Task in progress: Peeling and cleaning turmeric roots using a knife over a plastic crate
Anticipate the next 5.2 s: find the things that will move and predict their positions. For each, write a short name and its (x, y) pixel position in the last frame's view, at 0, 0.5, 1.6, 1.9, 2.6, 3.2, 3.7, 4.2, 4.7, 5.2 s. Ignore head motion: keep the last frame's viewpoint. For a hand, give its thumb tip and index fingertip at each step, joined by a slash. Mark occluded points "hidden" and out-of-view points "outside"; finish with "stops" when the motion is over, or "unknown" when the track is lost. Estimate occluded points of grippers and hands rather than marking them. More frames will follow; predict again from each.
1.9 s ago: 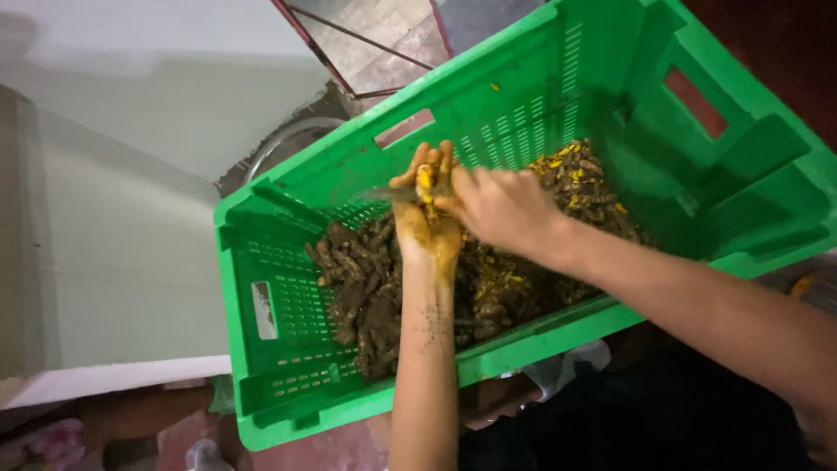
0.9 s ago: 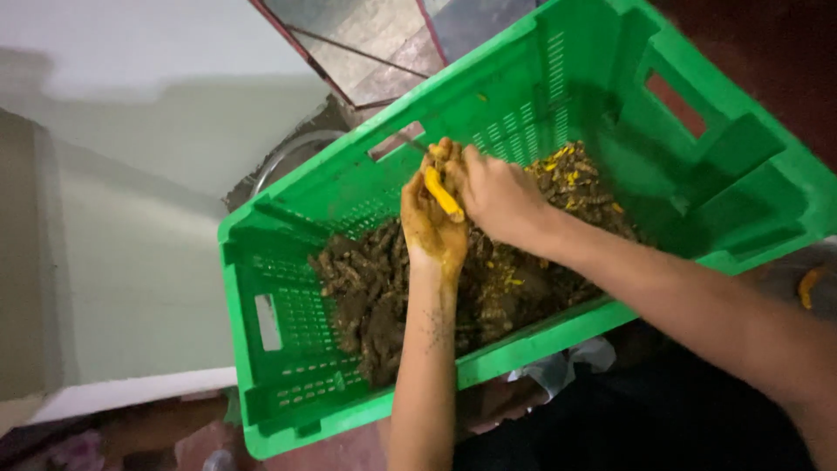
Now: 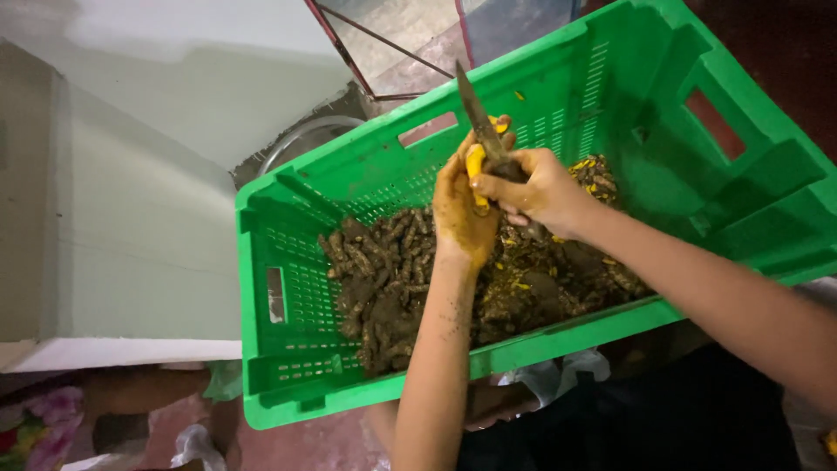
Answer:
small kitchen knife: (492, 144) (497, 153) (448, 216) (450, 218) (452, 205) (454, 196) (467, 162) (474, 166) (471, 173) (487, 176)
partly peeled turmeric root: (476, 175) (461, 171) (451, 189) (453, 187) (456, 188) (458, 187) (473, 184) (472, 175) (475, 167) (469, 174)
left hand: (462, 149)/(483, 121) (454, 156)/(451, 129) (442, 174)/(442, 145) (440, 175)/(441, 145) (448, 170)/(446, 143) (451, 169)/(452, 144) (457, 158)/(468, 152) (467, 161)/(480, 141) (468, 170)/(474, 144) (470, 169)/(458, 167)
right hand: (476, 186)/(490, 189) (485, 169)/(493, 177) (471, 220)/(489, 202) (472, 223)/(489, 204) (475, 208)/(497, 188) (474, 205)/(497, 178) (480, 177)/(506, 158) (496, 169)/(507, 157) (490, 182)/(512, 154) (500, 181)/(521, 163)

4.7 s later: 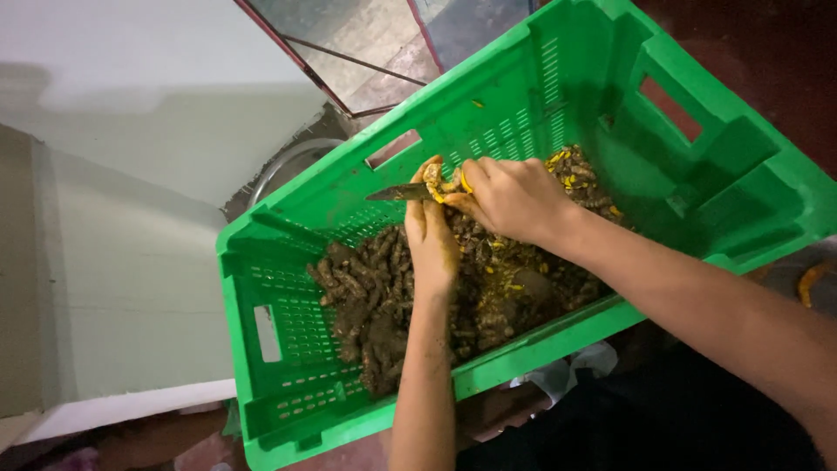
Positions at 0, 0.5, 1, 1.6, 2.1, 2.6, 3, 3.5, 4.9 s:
small kitchen knife: (432, 191) (448, 191) (461, 170) (451, 194) (450, 194) (464, 189) (479, 141) (479, 148) (489, 152)
partly peeled turmeric root: (434, 184) (431, 191) (430, 194) (437, 195) (447, 195) (449, 190) (450, 189) (458, 192) (467, 206)
left hand: (427, 189)/(430, 162) (429, 188)/(420, 185) (426, 193)/(432, 206) (448, 205)/(439, 180) (448, 209)/(452, 200) (453, 206)/(445, 186) (452, 206)/(463, 197) (457, 207)/(468, 202) (470, 215)/(461, 207)
right hand: (451, 198)/(470, 166) (461, 195)/(481, 173) (468, 182)/(501, 179) (464, 200)/(487, 181) (461, 193)/(490, 173) (476, 196)/(496, 176) (492, 153)/(521, 155) (485, 157)/(510, 154) (492, 160)/(523, 158)

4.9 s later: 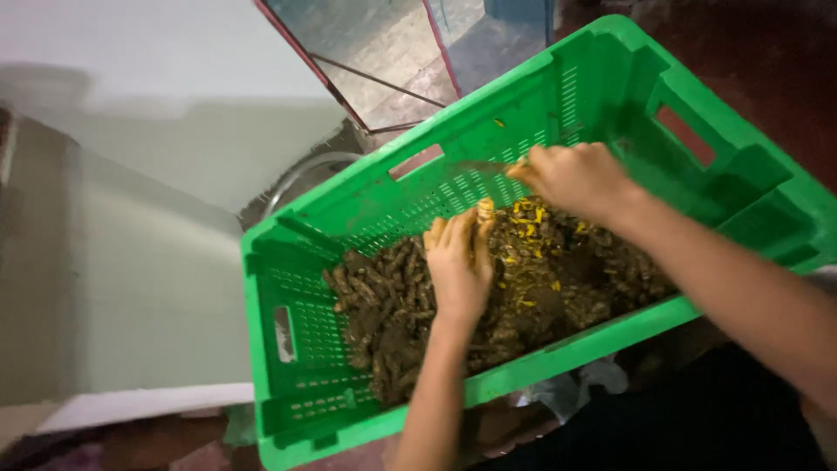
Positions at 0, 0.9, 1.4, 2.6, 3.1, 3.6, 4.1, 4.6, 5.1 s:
small kitchen knife: (505, 167) (501, 174) (485, 202) (509, 174) (482, 210) (446, 255) (448, 229) (440, 254) (438, 243)
partly peeled turmeric root: (484, 216) (469, 215) (462, 216) (465, 196) (443, 206) (438, 221) (435, 236) (428, 222) (431, 234)
left hand: (487, 224)/(479, 216) (480, 221)/(468, 216) (468, 220)/(458, 224) (460, 212)/(461, 193) (442, 205)/(449, 196) (426, 211)/(433, 180) (421, 213)/(422, 195) stops
right hand: (508, 174)/(537, 174) (509, 178)/(542, 176) (492, 204)/(522, 197) (493, 170)/(512, 192) (475, 215)/(495, 216) (459, 256)/(475, 236) (457, 239)/(475, 211) (453, 255)/(474, 224) (455, 246)/(474, 210)

